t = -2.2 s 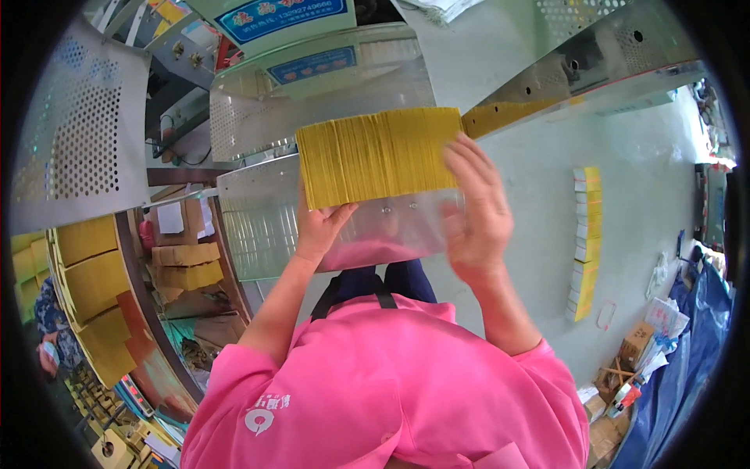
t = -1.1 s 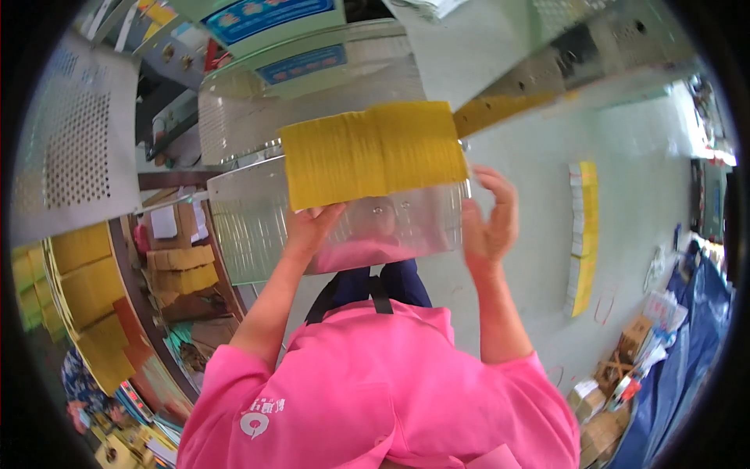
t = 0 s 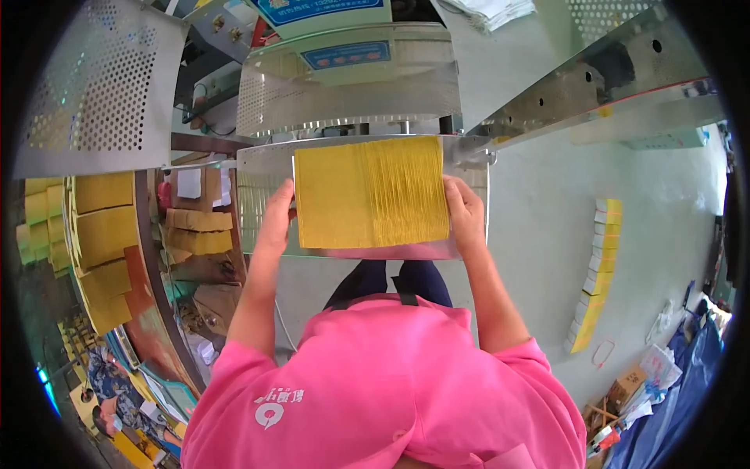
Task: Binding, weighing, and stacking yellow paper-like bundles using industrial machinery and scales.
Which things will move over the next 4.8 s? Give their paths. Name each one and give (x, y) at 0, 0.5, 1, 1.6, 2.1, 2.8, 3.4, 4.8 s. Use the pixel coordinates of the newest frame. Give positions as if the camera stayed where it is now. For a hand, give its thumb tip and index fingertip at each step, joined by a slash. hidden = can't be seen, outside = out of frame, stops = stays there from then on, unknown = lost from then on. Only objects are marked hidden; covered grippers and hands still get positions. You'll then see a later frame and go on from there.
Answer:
yellow paper stack: (371, 193) (370, 184) (371, 126) (377, 124) (392, 125) (412, 119) (356, 172) (612, 283)
left hand: (288, 182)/(307, 180) (303, 180)/(325, 166) (308, 123)/(321, 107) (327, 133)/(333, 116) (328, 134)/(344, 124) (350, 123)/(362, 116) (289, 150)/(308, 147) (603, 251)/(590, 246)
right hand: (450, 183)/(438, 180) (442, 177)/(435, 152) (447, 119)/(441, 100) (446, 121)/(441, 104) (447, 121)/(431, 121) (476, 140)/(467, 121) (422, 157)/(414, 153) (608, 297)/(605, 285)

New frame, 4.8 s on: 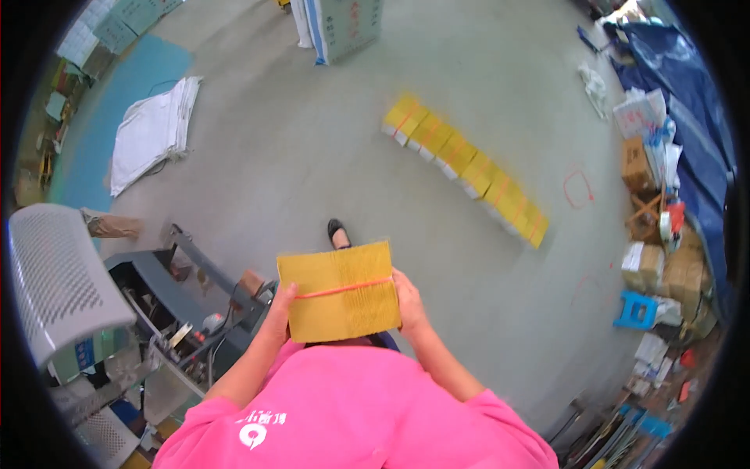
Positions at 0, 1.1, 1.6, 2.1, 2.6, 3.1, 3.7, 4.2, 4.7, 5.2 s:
yellow paper stack: (340, 292) (382, 144) (387, 145) (386, 144) (386, 144) hidden hidden hidden hidden hidden
left hand: (290, 282)/(301, 273) (374, 159)/(371, 165) (379, 154)/(374, 163) (331, 225)/(319, 230) (420, 367)/(427, 364) (442, 380)/(448, 372) outside outside outside outside
right hand: (392, 279)/(381, 267) (394, 136)/(393, 137) (404, 155)/(404, 161) (399, 193)/(395, 188) (405, 208)/(394, 208) (327, 307)/(321, 306) (277, 444)/(282, 439) outside outside outside

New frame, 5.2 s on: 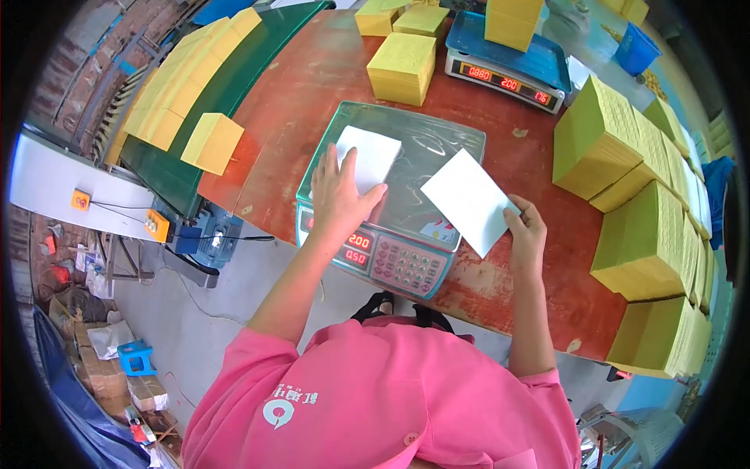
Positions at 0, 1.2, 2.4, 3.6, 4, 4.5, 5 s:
yellow paper stack: (640, 243) (640, 243) (640, 243) (631, 240) (602, 295) (574, 324) (526, 448)
white paper sheet: (471, 202) (504, 274) (573, 300) (603, 293) (545, 349) (549, 357) (510, 468)
white paper sheet: (368, 157) (478, 310) (658, 220) (656, 234) (630, 310) (599, 332) (560, 427)
left hand: (377, 187)/(351, 151) (452, 275)/(449, 278) (640, 199)/(637, 206) (666, 220)/(668, 205) (638, 288)/(648, 278) (612, 325)/(633, 276) (550, 428)/(561, 411)
right hand: (508, 211)/(509, 198) (508, 309)/(511, 304) (580, 314)/(582, 310) (602, 302)/(607, 299) (558, 361)/(561, 355) (535, 371)/(538, 367) outside

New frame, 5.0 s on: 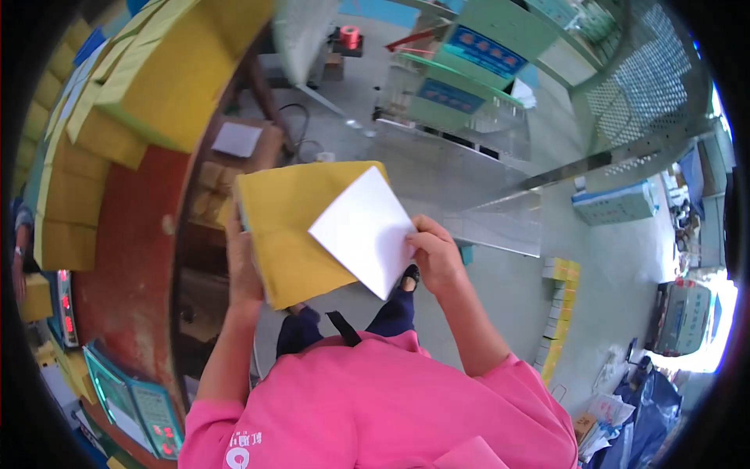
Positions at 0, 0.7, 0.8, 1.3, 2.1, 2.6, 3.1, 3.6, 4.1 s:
yellow paper stack: (307, 232) (470, 195) (468, 197) (470, 197) (473, 195) (478, 193) (478, 193) (485, 183) (499, 180)
white paper sheet: (366, 231) (513, 200) (513, 201) (507, 212) hidden hidden hidden (525, 175) hidden
white paper sheet: (240, 211) hidden hidden hidden hidden hidden hidden (431, 148) hidden
left hand: (243, 228)/(245, 201) (426, 183)/(421, 172) (426, 182)/(421, 172) (423, 175)/(423, 172) (422, 177)/(421, 175) (420, 177)/(422, 177) (424, 177)/(424, 177) (462, 185)/(446, 179) (479, 205)/(470, 192)
right hand: (410, 239)/(404, 234) (528, 215)/(519, 206) (519, 216)/(510, 210) (507, 219)/(503, 208) (514, 205)/(506, 199) (526, 200)/(512, 199) (524, 204)/(513, 203) (526, 194)/(517, 202) (532, 201)/(528, 198)

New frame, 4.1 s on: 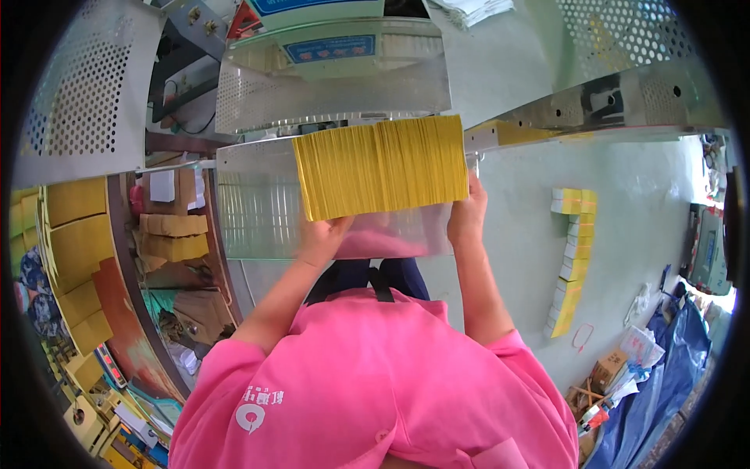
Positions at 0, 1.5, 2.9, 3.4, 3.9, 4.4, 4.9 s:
yellow paper stack: (382, 166) (395, 152) (358, 191) (357, 192) (356, 191) (361, 194) (361, 182)
left hand: (355, 212)/(341, 197) (362, 199)/(350, 178) (306, 198)/(302, 190) (305, 199)/(300, 190) (304, 198)/(299, 190) (282, 191)/(291, 182) (285, 174)/(310, 161)
right hand: (451, 180)/(448, 172) (350, 151)/(345, 105) (435, 178)/(429, 186) (440, 175)/(441, 181) (436, 177)/(435, 181) (437, 180)/(428, 171) (435, 166)/(419, 151)

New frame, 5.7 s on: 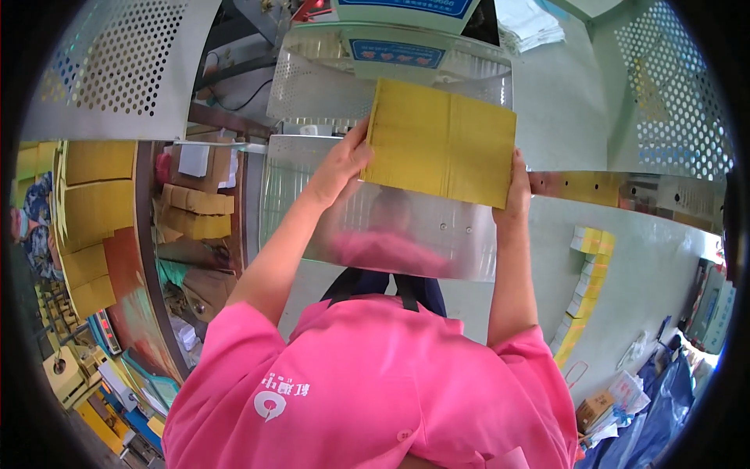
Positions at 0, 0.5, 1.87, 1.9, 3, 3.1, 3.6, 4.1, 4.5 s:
yellow paper stack: (441, 143) (441, 143) (443, 140) (442, 140) (448, 137) (452, 137) (435, 145) (401, 204) (390, 246)
left hand: (368, 139)/(377, 115) (373, 194)/(374, 117) (377, 123)/(382, 105) (381, 124)/(385, 105) (402, 123)/(415, 122) (404, 119)/(417, 120) (380, 132)/(390, 129) (297, 163)/(316, 168) (347, 213)/(362, 215)
right hand: (519, 153)/(500, 141) (520, 156)/(501, 146) (511, 147)/(498, 133) (510, 147)/(498, 135) (513, 146)/(487, 138) (512, 146)/(487, 138) (501, 153)/(480, 142) (499, 218)/(483, 212) (457, 258)/(449, 243)

